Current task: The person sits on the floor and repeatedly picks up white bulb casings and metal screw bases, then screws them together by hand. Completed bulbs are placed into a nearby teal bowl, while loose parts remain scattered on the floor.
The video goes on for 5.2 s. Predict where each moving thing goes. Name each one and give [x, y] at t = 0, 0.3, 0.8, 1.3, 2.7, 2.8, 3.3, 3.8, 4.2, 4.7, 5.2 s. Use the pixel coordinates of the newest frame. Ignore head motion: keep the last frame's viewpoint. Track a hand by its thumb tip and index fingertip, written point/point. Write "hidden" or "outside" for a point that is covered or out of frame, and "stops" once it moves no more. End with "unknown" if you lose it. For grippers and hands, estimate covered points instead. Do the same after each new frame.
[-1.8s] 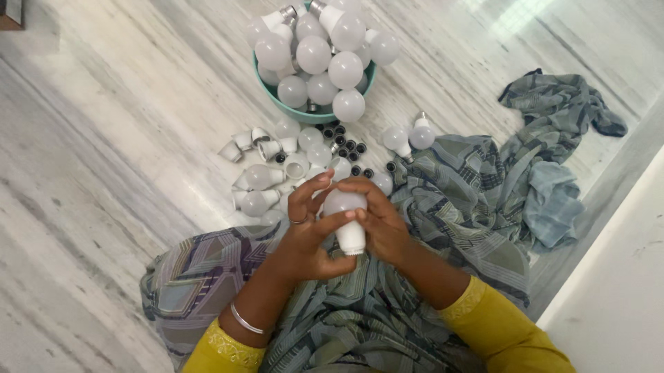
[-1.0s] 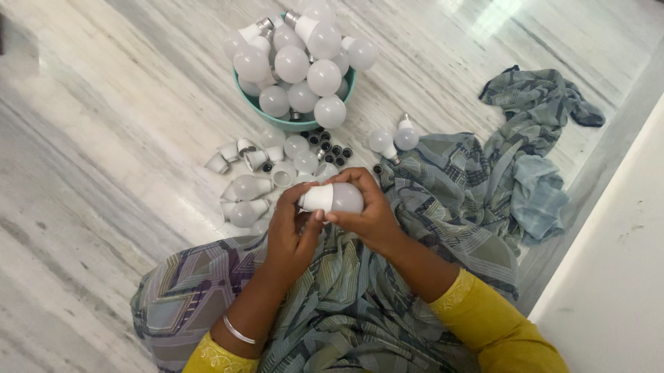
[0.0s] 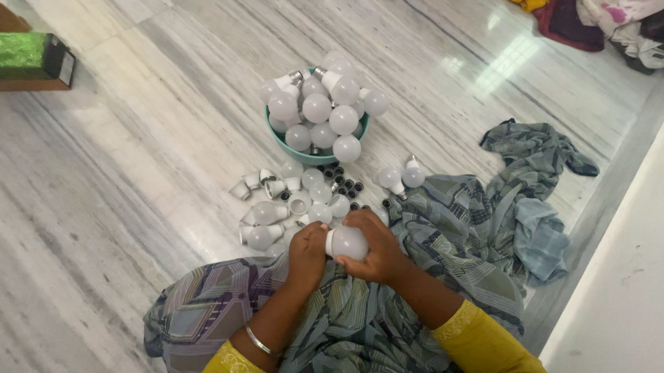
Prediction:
frosted bulb dome: [352, 243] [353, 261] [354, 265] [353, 239] [354, 247] [353, 246] [330, 231] [323, 232] [322, 244] [323, 249] [327, 246]
white plastic bulb casing: [330, 242] [335, 254] [339, 259] [344, 235] [342, 242] [340, 242] [321, 214] [333, 226] [343, 245] [342, 247] [345, 241]
left hand: [323, 226]/[332, 241] [331, 238]/[336, 252] [333, 242]/[334, 257] [339, 225]/[335, 231] [340, 236]/[337, 239] [336, 234]/[334, 239] [321, 219]/[322, 198] [343, 236]/[329, 200] [330, 229]/[326, 223] [326, 232]/[337, 230] [324, 225]/[338, 231]
right hand: [338, 261]/[345, 223] [340, 272]/[343, 239] [343, 274]/[348, 245] [363, 223]/[349, 225] [357, 226]/[346, 234] [355, 224]/[345, 233] [321, 252]/[335, 208] [341, 248]/[328, 214] [334, 273]/[337, 234] [326, 262]/[336, 238] [335, 246]/[342, 228]

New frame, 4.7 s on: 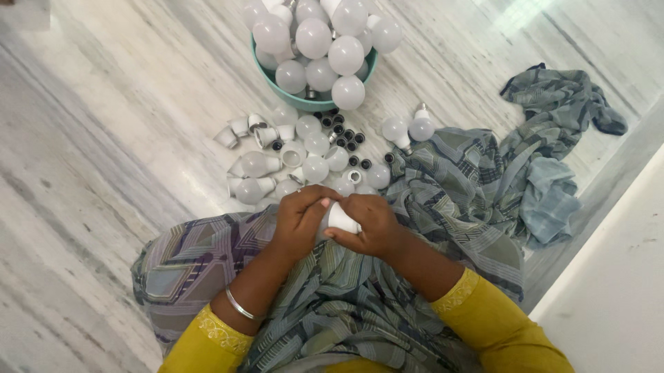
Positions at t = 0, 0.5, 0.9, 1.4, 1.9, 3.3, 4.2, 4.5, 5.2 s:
frosted bulb dome: [322, 221] [327, 217] [329, 214] [329, 215] [330, 216] [275, 170] [276, 180] [297, 188] [324, 201]
white plastic bulb casing: [343, 219] [346, 212] [357, 208] [351, 209] [351, 210] [360, 178] hidden hidden hidden
left hand: [325, 202]/[338, 199] [323, 193]/[338, 199] [322, 192]/[339, 197] [325, 192]/[340, 197] [326, 192]/[339, 197] [247, 154]/[268, 145] [250, 159]/[272, 152] [281, 165]/[296, 161] [327, 187]/[333, 170]
right hand: [325, 235]/[337, 208] [336, 218]/[344, 197] [345, 205]/[351, 196] [340, 209]/[346, 196] [342, 209]/[347, 199] [364, 184]/[362, 172] [341, 209]/[329, 185] [336, 212]/[323, 192] [343, 206]/[337, 181]

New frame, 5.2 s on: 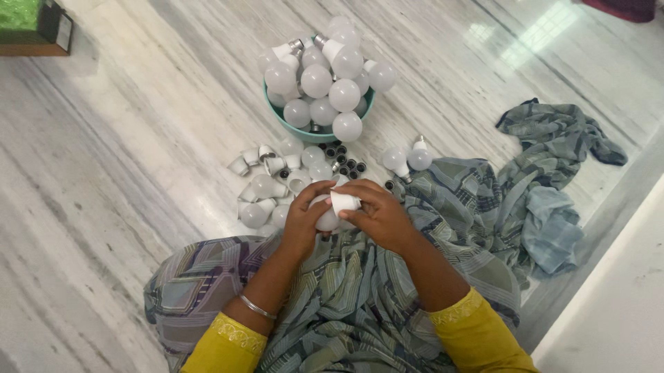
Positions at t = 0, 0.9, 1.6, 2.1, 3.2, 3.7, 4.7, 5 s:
frosted bulb dome: [325, 213] [326, 221] [334, 231] [330, 227] [343, 231] [320, 223] [306, 210] [314, 213]
white plastic bulb casing: [345, 203] [345, 211] [351, 225] [351, 222] [350, 228] [338, 216] [321, 192] [325, 196]
left hand: [327, 200]/[334, 185] [329, 201]/[336, 202] [329, 208]/[341, 212] [324, 203]/[340, 212] [345, 223]/[344, 207] [295, 195]/[330, 207] [265, 184]/[308, 186] [274, 189]/[312, 191]
right hand: [342, 216]/[336, 193] [339, 225]/[340, 202] [345, 225]/[343, 215] [349, 223]/[347, 210] [350, 210]/[347, 220] [332, 221]/[335, 191] [314, 243]/[339, 189] [316, 235]/[337, 188]

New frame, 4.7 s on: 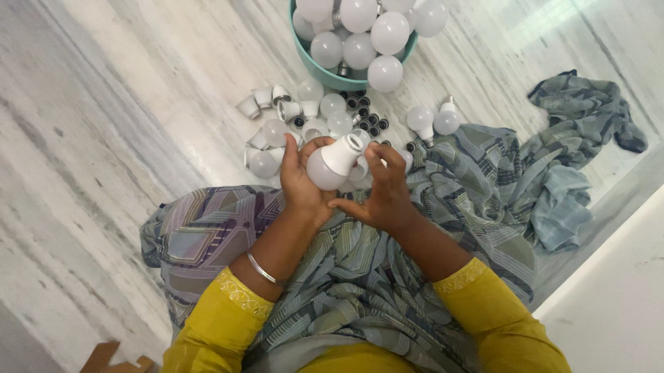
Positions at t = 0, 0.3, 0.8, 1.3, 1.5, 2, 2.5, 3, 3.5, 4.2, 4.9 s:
frosted bulb dome: [326, 169] [334, 174] [358, 183] [356, 198] [354, 217] [352, 219] [351, 223] [353, 207] [336, 167] [351, 169] [345, 174]
white plastic bulb casing: [344, 151] [350, 155] [367, 158] [364, 171] [378, 198] [383, 213] [376, 222] [376, 206] [342, 142] [346, 154] [357, 164]
metal bulb base: [387, 144] [387, 144] [387, 144] [387, 144] [387, 144] [387, 144] [387, 144] [387, 144] hidden hidden [394, 165]
left hand: [283, 135]/[331, 142] [292, 142]/[333, 149] [363, 194]/[344, 141] [360, 205]/[357, 164] [349, 217]/[372, 184] [354, 218]/[384, 177] [352, 228]/[392, 188] [353, 203]/[380, 180] [314, 144]/[334, 138] [360, 173]/[353, 146] [366, 177]/[359, 152]
right hand: [331, 205]/[369, 150] [333, 197]/[369, 147] [359, 203]/[380, 139] [360, 223]/[380, 152] [392, 226]/[392, 172] [375, 226]/[380, 201] [375, 227]/[377, 210] [381, 194]/[376, 193] [387, 125]/[387, 111] [377, 146]/[376, 132] [386, 176]/[386, 162]

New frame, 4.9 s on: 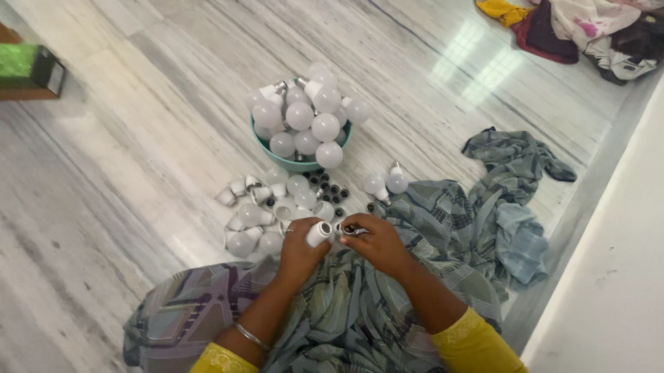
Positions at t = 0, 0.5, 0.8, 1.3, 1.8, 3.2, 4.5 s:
metal bulb base: [350, 230] [335, 228] [332, 231] hidden hidden hidden [342, 228]
left hand: [329, 243]/[320, 222] [327, 245]/[321, 222] [324, 245]/[319, 219] [324, 244]/[323, 213] [322, 246]/[323, 215] [322, 247]/[322, 216] [333, 253]/[328, 234]
right hand: [343, 240]/[342, 228] [330, 241]/[332, 221] [332, 242]/[330, 225] [335, 237]/[327, 225] [335, 240]/[326, 227] [334, 239]/[326, 225] [338, 237]/[338, 226]

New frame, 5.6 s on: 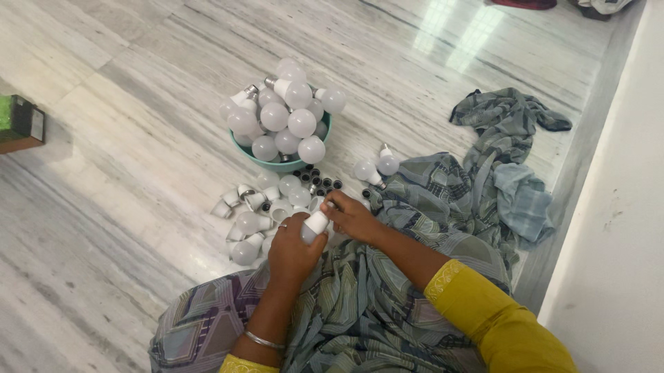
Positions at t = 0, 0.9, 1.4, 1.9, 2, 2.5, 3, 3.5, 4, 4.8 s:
frosted bulb dome: [310, 232] [309, 232] [309, 233] [308, 242] [307, 240] [307, 238] [308, 248] [308, 252] [308, 256] [304, 260]
white plastic bulb casing: [317, 222] [317, 221] [317, 222] [317, 234] [316, 233] [319, 228] [312, 234] [313, 237] [313, 242] [313, 249]
metal bulb base: [330, 206] [327, 209] [330, 210] [331, 226] [330, 223] [331, 215] [322, 219] [323, 221] [322, 230] [324, 238]
left hand: [324, 233]/[307, 214] [323, 234]/[305, 214] [323, 235]/[307, 213] [321, 246]/[310, 227] [319, 242]/[309, 223] [322, 242]/[314, 224] [309, 240]/[312, 231] [307, 241]/[314, 231] [311, 246]/[313, 235] [306, 241]/[308, 240]
right hand: [323, 206]/[325, 208] [325, 211]/[319, 208] [327, 220]/[320, 207] [331, 233]/[323, 225] [330, 232]/[323, 223] [333, 226]/[319, 211] [324, 229]/[317, 213] [329, 229]/[319, 216] [328, 237]/[315, 223] [324, 248]/[315, 234]

